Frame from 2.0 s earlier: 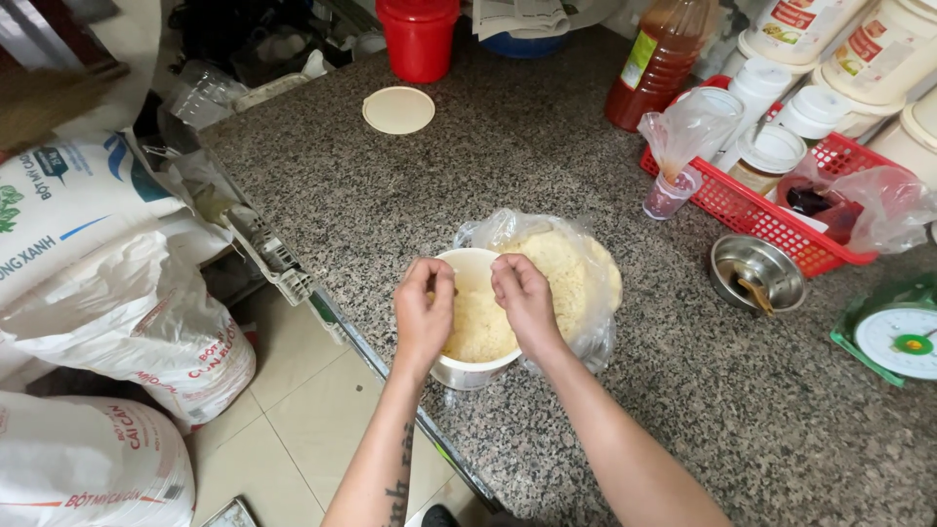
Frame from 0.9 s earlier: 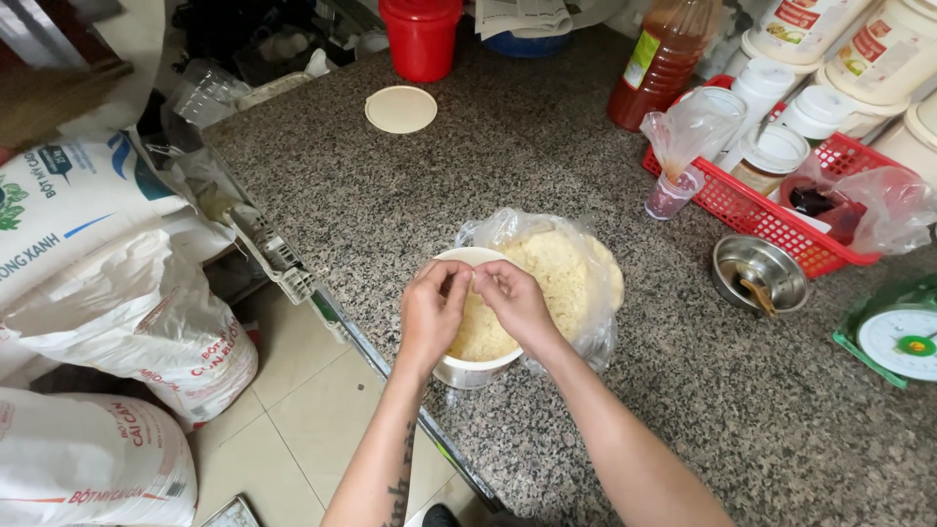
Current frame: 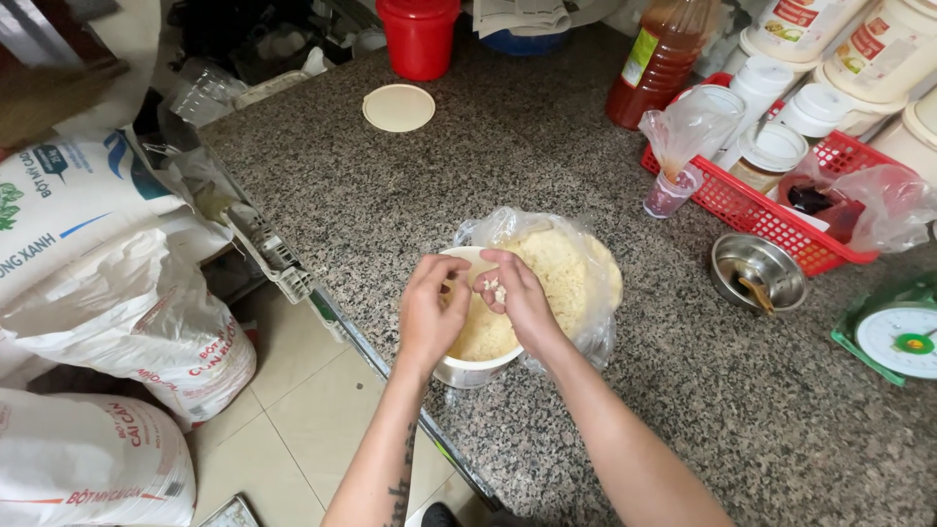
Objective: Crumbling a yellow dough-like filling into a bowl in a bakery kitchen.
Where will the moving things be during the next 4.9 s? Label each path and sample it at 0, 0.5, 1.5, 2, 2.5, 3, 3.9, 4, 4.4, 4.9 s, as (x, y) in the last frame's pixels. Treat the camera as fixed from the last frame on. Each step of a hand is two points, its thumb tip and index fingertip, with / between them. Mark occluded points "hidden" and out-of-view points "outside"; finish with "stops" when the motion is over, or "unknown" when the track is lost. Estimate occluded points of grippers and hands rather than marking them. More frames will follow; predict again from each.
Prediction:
small clump of pale yellow filling: (495, 290) (474, 276) (477, 275) (475, 276) (476, 275) (478, 275) (474, 278) (473, 278) (476, 281) (483, 283)
left hand: (463, 280)/(467, 271) (465, 277)/(470, 280) (461, 270)/(466, 276) (472, 284)/(469, 292) (473, 282)/(471, 289) (475, 282)/(472, 285) (466, 279)/(470, 281) (467, 280)/(470, 283) (471, 284)/(471, 284) (455, 279)/(455, 281)
right hand: (506, 254)/(481, 253) (486, 275)/(473, 269) (486, 274)/(475, 276) (484, 276)/(476, 279) (483, 273)/(475, 277) (485, 272)/(478, 276) (480, 276)/(472, 278) (474, 278)/(469, 278) (480, 276)/(472, 280) (489, 272)/(482, 273)

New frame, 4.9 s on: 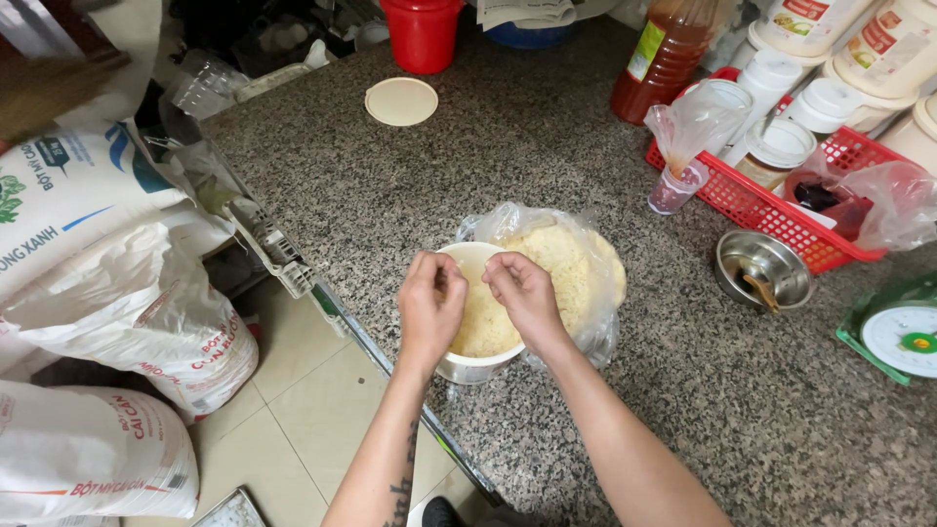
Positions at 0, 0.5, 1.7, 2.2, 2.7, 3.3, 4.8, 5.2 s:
small clump of pale yellow filling: (485, 277) (499, 282) (503, 285) (490, 288) (479, 268) (479, 271) (480, 269) (493, 267)
left hand: (457, 273)/(457, 275) (471, 281)/(468, 284) (466, 276)/(468, 265) (489, 292)/(490, 292) (467, 272)/(474, 270) (474, 277)/(476, 277) (457, 268)/(461, 274) (469, 273)/(467, 278)
right hand: (491, 266)/(484, 267) (477, 276)/(473, 271) (507, 250)/(486, 256) (499, 256)/(476, 258) (494, 275)/(484, 261) (481, 276)/(477, 274) (498, 269)/(488, 271) (502, 263)/(493, 263)

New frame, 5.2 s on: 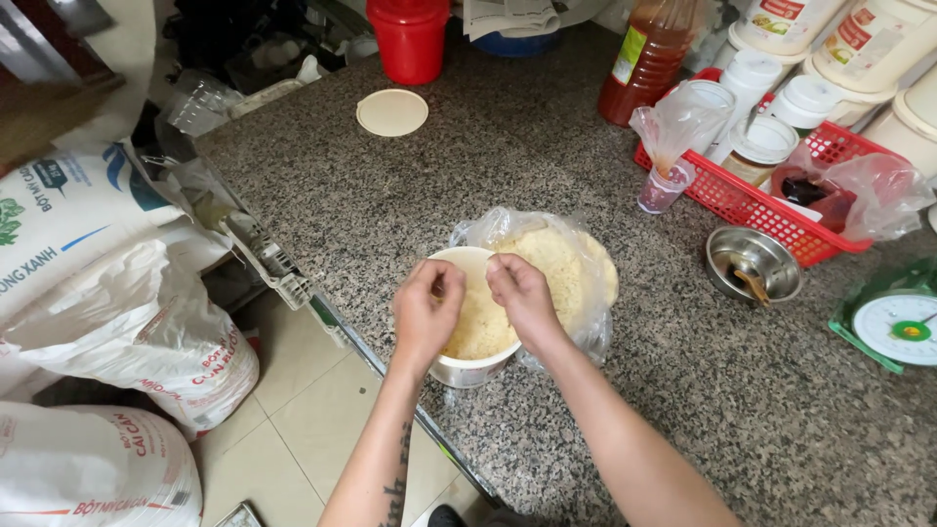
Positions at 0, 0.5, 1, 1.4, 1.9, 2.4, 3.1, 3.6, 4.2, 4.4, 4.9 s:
small clump of pale yellow filling: (485, 269) (486, 272) (469, 274) (487, 289) (471, 287) (471, 292) (459, 277) (466, 277) (488, 278) (491, 274) (474, 276)
left hand: (461, 276)/(460, 280) (445, 274)/(448, 276) (461, 276)/(463, 281) (465, 278)/(464, 279) (463, 284)/(464, 289) (465, 284)/(466, 284) (440, 269)/(445, 272) (459, 280)/(460, 282) (452, 276)/(454, 279) (451, 271)/(457, 276) (464, 283)/(464, 288)
right hand: (493, 264)/(485, 265) (496, 263)/(486, 266) (480, 271)/(470, 273) (488, 266)/(467, 275) (475, 286)/(465, 266) (477, 284)/(469, 260) (469, 284)/(462, 283) (469, 282)/(465, 277) (476, 275)/(473, 271) (472, 276)/(470, 259) (472, 282)/(469, 277)

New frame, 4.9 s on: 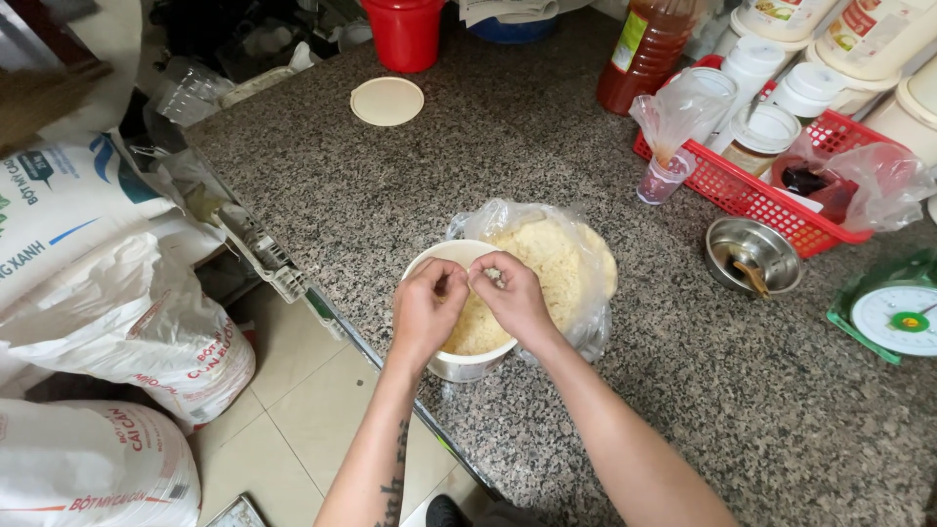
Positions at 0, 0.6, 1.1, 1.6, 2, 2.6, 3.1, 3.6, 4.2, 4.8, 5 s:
left hand: (464, 280)/(464, 284) (444, 262)/(446, 271) (469, 284)/(472, 277) (465, 279)/(467, 280) (456, 269)/(461, 271) (462, 279)/(461, 282) (448, 275)/(453, 281) (437, 274)/(439, 275) (465, 284)/(463, 286) (450, 280)/(448, 281) (445, 277)/(449, 282)
right hand: (472, 278)/(469, 273) (486, 263)/(478, 266) (482, 282)/(473, 252) (480, 277)/(474, 251) (475, 272)/(467, 270) (469, 276)/(467, 272) (482, 268)/(476, 268) (481, 269)/(474, 270) (471, 279)/(467, 278) (488, 268)/(483, 267) (493, 263)/(483, 264)

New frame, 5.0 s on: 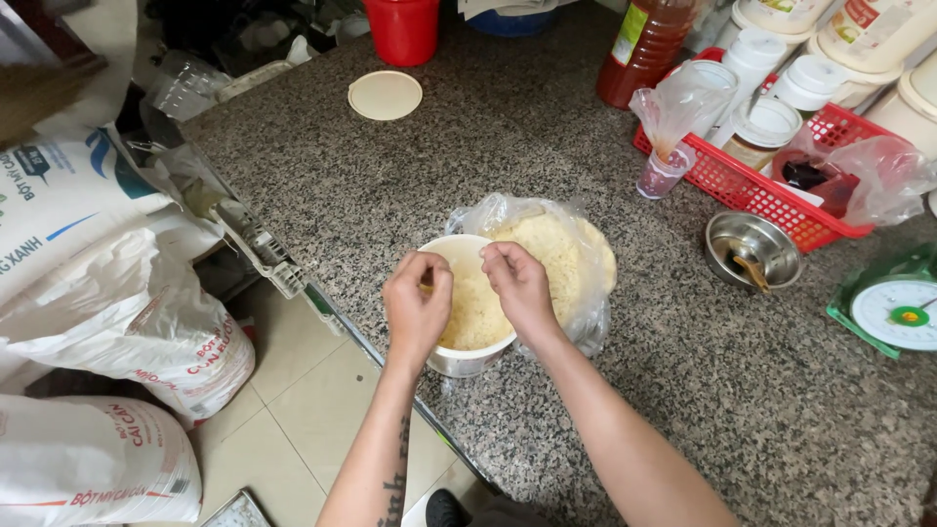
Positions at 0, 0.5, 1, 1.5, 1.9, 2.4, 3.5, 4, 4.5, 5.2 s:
small clump of pale yellow filling: (480, 258) (485, 274) (461, 263) (461, 262) (460, 266) (469, 268) (482, 265) (489, 266) (464, 282) (464, 268)
left hand: (444, 268)/(448, 273) (453, 268)/(459, 253) (450, 261)/(456, 260) (447, 257)/(452, 260) (449, 261)/(459, 263) (462, 273)/(462, 275) (443, 266)/(451, 259) (459, 267)/(462, 272) stops
right hand: (492, 254)/(482, 255) (487, 261)/(472, 242) (483, 266)/(475, 242) (473, 265)/(466, 266) (466, 271)/(462, 266) (473, 270)/(469, 267) (478, 262)/(474, 259) (491, 276)/(480, 247) (488, 266)/(480, 246) (470, 270)/(468, 268)

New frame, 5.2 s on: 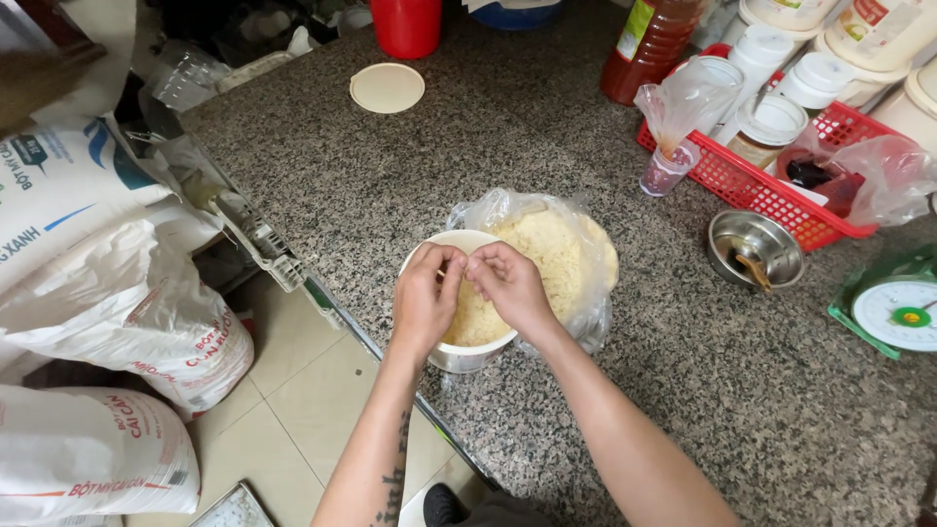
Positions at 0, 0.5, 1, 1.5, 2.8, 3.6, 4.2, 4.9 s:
small clump of pale yellow filling: (467, 261) (470, 261) (472, 261) (482, 274) (474, 258) stops
left hand: (461, 261)/(462, 266) (464, 263)/(465, 267) (456, 257)/(458, 262) (483, 288)/(478, 282) (468, 267)/(465, 265) (460, 263)/(461, 270) (464, 267)/(465, 275) (458, 259)/(461, 265)
right hand: (473, 263)/(471, 260) (479, 261)/(474, 262) (482, 257)/(475, 260) (514, 230)/(480, 238) (482, 256)/(485, 245) (473, 264)/(470, 263) (475, 262)/(472, 263) (484, 259)/(474, 260)

